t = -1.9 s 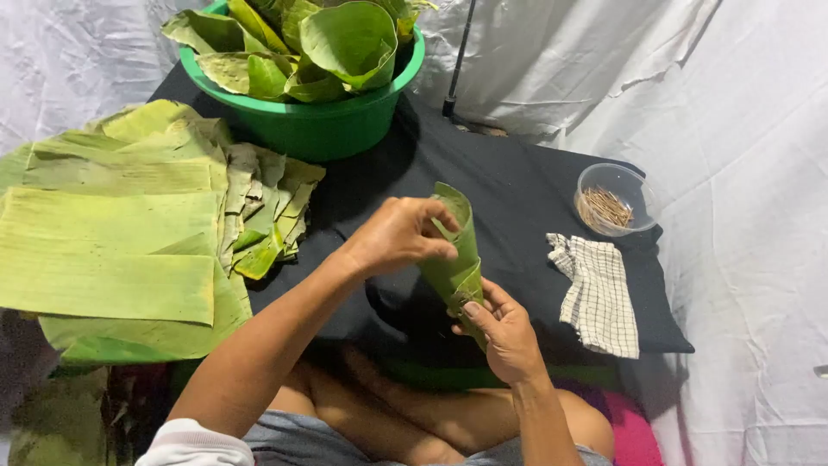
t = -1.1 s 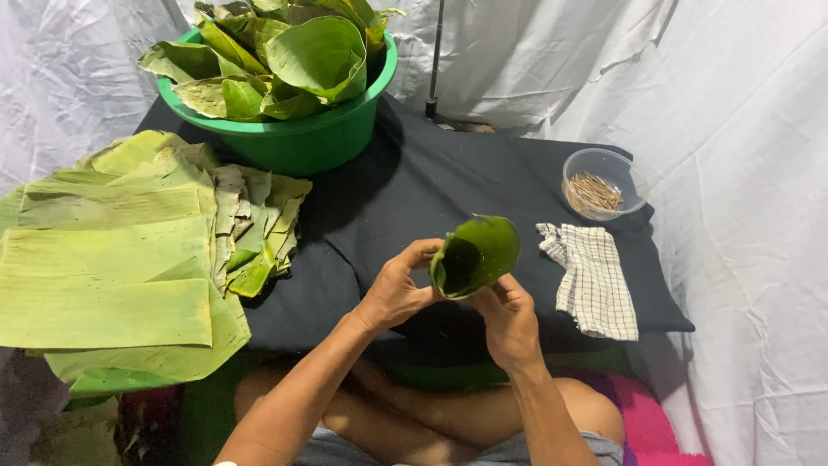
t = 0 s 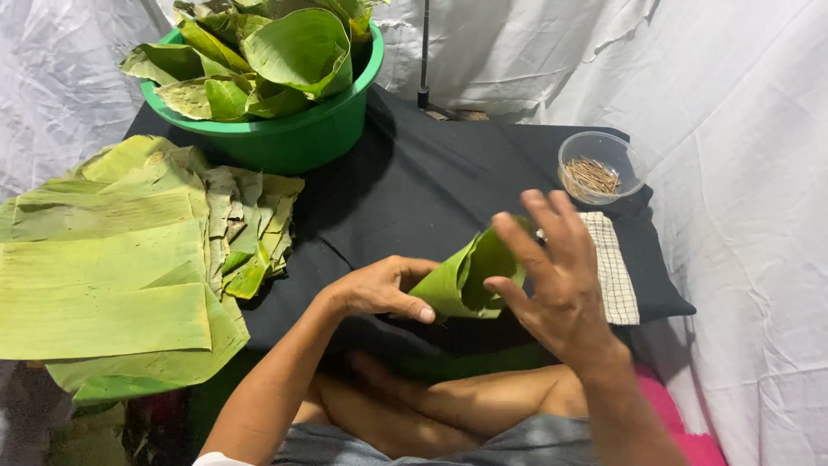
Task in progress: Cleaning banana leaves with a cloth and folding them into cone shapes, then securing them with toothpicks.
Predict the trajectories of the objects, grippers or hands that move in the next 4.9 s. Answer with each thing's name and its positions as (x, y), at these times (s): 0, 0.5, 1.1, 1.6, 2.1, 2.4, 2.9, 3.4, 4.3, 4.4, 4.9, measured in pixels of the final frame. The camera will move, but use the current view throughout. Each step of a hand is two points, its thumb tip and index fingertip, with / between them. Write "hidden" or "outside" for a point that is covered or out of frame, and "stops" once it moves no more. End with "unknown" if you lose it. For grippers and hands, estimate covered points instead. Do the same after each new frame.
banana leaf cone: (468, 278) (466, 306) (474, 256) (466, 251) (466, 246) (458, 242) (432, 244) (376, 231) outside outside (260, 32)
left hand: (431, 322)/(454, 276) (429, 334)/(457, 290) (458, 303)/(454, 254) (447, 270)/(439, 250) (446, 265)/(442, 240) (449, 277)/(439, 248) (434, 275)/(419, 241) (372, 263)/(362, 214) (272, 37)/outside (279, 44)/outside (288, 49)/(274, 1)
right hand: (482, 279)/(497, 219) (476, 273)/(474, 263) (476, 276)/(484, 248) (465, 271)/(476, 243) (462, 273)/(473, 241) (462, 267)/(480, 238) (445, 269)/(461, 241) (412, 260)/(411, 230) (283, 24)/outside (287, 32)/outside (316, 54)/(325, 3)

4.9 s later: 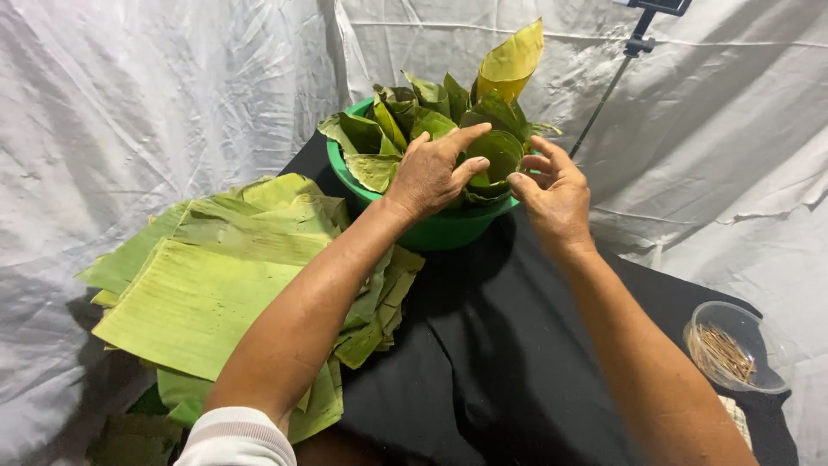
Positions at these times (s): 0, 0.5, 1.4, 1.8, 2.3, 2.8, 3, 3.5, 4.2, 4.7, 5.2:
large split banana leaf sheet: (194, 308) (194, 308) (194, 308) (194, 308) (262, 314) (255, 287) (279, 290) (307, 278) (368, 286) (370, 286) (359, 284)
small banana leaf piece: (188, 395) (188, 395) (188, 395) (188, 395) (188, 395) (188, 395) (188, 395) (188, 395) (188, 395) (239, 382) (340, 344)
left hand: (485, 164)/(488, 124) (484, 168)/(483, 128) (212, 266)/(186, 248) (199, 268)/(169, 258) (179, 273)/(162, 263) (150, 258)/(122, 246) (174, 246)/(135, 234) (222, 221)/(193, 211) (197, 366)/(131, 370) (162, 375)/(129, 358) (290, 305)/(250, 264)
right hand: (512, 176)/(536, 137) (506, 182)/(529, 148) (404, 328)/(403, 310) (353, 358)/(351, 340) (340, 371)/(349, 342) (352, 340)/(373, 309) (378, 309)/(420, 271) (402, 291)/(409, 255) (442, 308)/(458, 282) (430, 324)/(452, 280) (391, 334)/(395, 313)

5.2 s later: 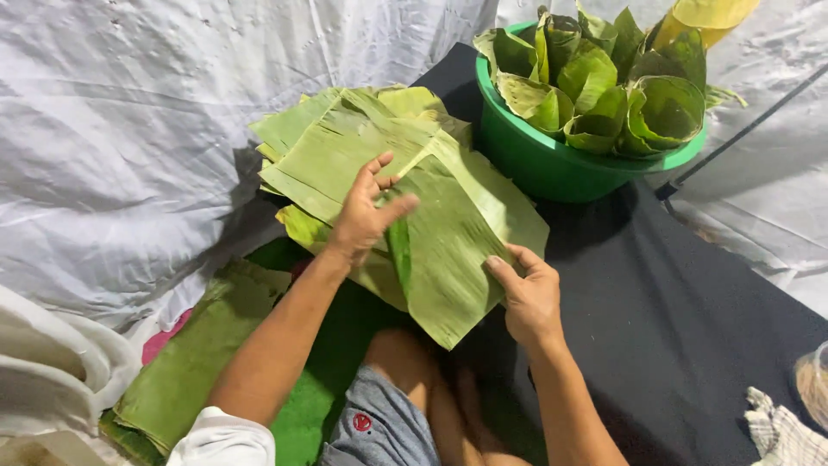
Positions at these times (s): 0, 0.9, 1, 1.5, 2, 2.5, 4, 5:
small banana leaf piece: (446, 252) (460, 253) (461, 257) (564, 302) (659, 345) (630, 360) (646, 374) (646, 374)
white checkered cloth: (785, 434) (785, 434) (785, 434) (785, 434) (785, 434) (785, 434) outside (755, 408)
left hand: (420, 200)/(392, 154) (403, 237)/(414, 213) (401, 237)/(416, 213) (514, 242)/(550, 250) (613, 381)/(628, 347) (572, 358)/(579, 365) (568, 375)/(577, 323) (564, 374)/(572, 318)
right hand: (493, 261)/(500, 245) (509, 253)/(517, 241) (511, 261)/(519, 248) (585, 325)/(596, 307) (641, 366)/(656, 363) (672, 393)/(689, 393) (732, 439)/(769, 427) (615, 373)/(629, 345)

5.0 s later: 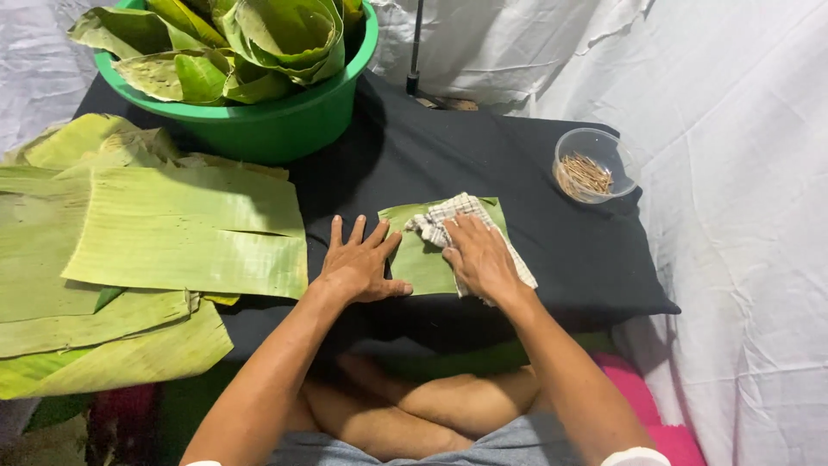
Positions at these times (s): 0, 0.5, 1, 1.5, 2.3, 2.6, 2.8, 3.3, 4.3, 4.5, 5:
small banana leaf piece: (437, 249) (437, 249) (437, 249) (437, 249) (437, 249) (437, 249) (437, 249) (437, 249) (464, 255) (466, 234) (468, 223)
white checkered cloth: (472, 241) (437, 241) (465, 234) (498, 232) (485, 231) (508, 225) (490, 218) (466, 238) (577, 253) (577, 253) (564, 242)
left hand: (411, 288)/(394, 236) (416, 289)/(393, 242) (412, 289)/(396, 234) (416, 288)/(398, 233) (417, 288)/(399, 235) (417, 289)/(399, 236) (419, 288)/(399, 235) (421, 289)/(398, 235) (397, 227)/(400, 207) (395, 196)/(403, 194) (404, 254)/(405, 255)
right hand: (449, 254)/(447, 224) (410, 231)/(411, 211) (437, 224)/(451, 199) (486, 216)/(492, 196) (457, 221)/(466, 198) (508, 205)/(508, 187) (486, 203)/(480, 182) (440, 230)/(449, 203) (499, 218)/(494, 208) (512, 198)/(506, 190) (527, 257)/(526, 230)

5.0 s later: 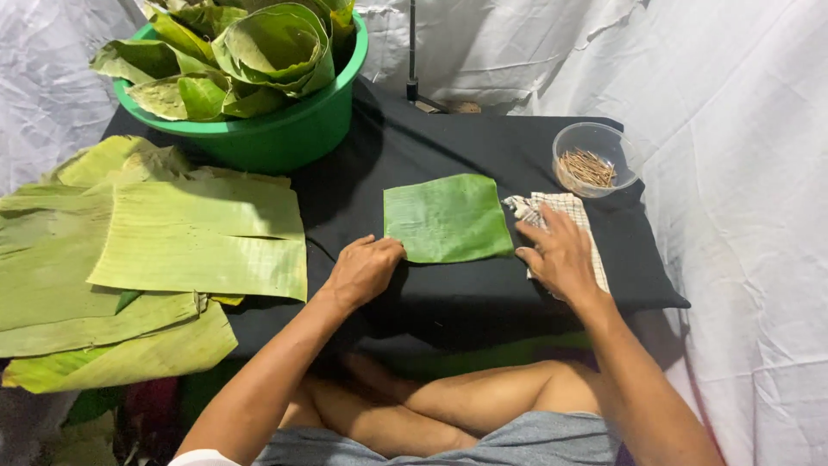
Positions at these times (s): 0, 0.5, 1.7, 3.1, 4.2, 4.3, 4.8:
white checkered cloth: (559, 237) (542, 205) (506, 212) (402, 229) (413, 220) (427, 214) (542, 222)
left hand: (397, 255)/(398, 256) (401, 260)/(399, 239) (399, 264)/(399, 238) (382, 265)/(388, 232) stops
right hand: (521, 253)/(518, 227) (540, 215)/(549, 180) (507, 204)/(503, 183) (391, 223)/(397, 211) (402, 229)/(406, 205) (414, 221)/(421, 200) (538, 222)/(540, 204)

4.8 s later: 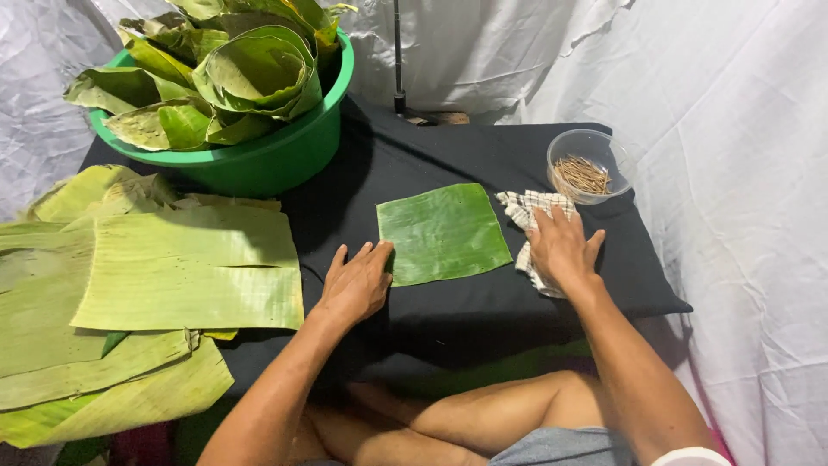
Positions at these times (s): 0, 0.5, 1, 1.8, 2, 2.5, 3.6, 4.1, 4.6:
small banana leaf piece: (442, 234) (440, 236) (433, 195) (459, 249) stops
white checkered cloth: (543, 236) (540, 234) (540, 234) (541, 234) (552, 217) (416, 237) (439, 226) (486, 231) (587, 255)
left hand: (387, 279)/(388, 243) (393, 239)/(393, 197) (383, 189)/(389, 177) (396, 270)/(394, 254) (397, 267)/(394, 254) (403, 268)/(399, 250) stops
right hand: (536, 231)/(538, 213) (468, 208)/(454, 185) (487, 167)/(480, 164) (535, 240)/(539, 220) (563, 218)/(561, 203) (419, 228)/(419, 215) (447, 222)/(444, 200) (475, 231)/(484, 209) (539, 237)/(545, 212)

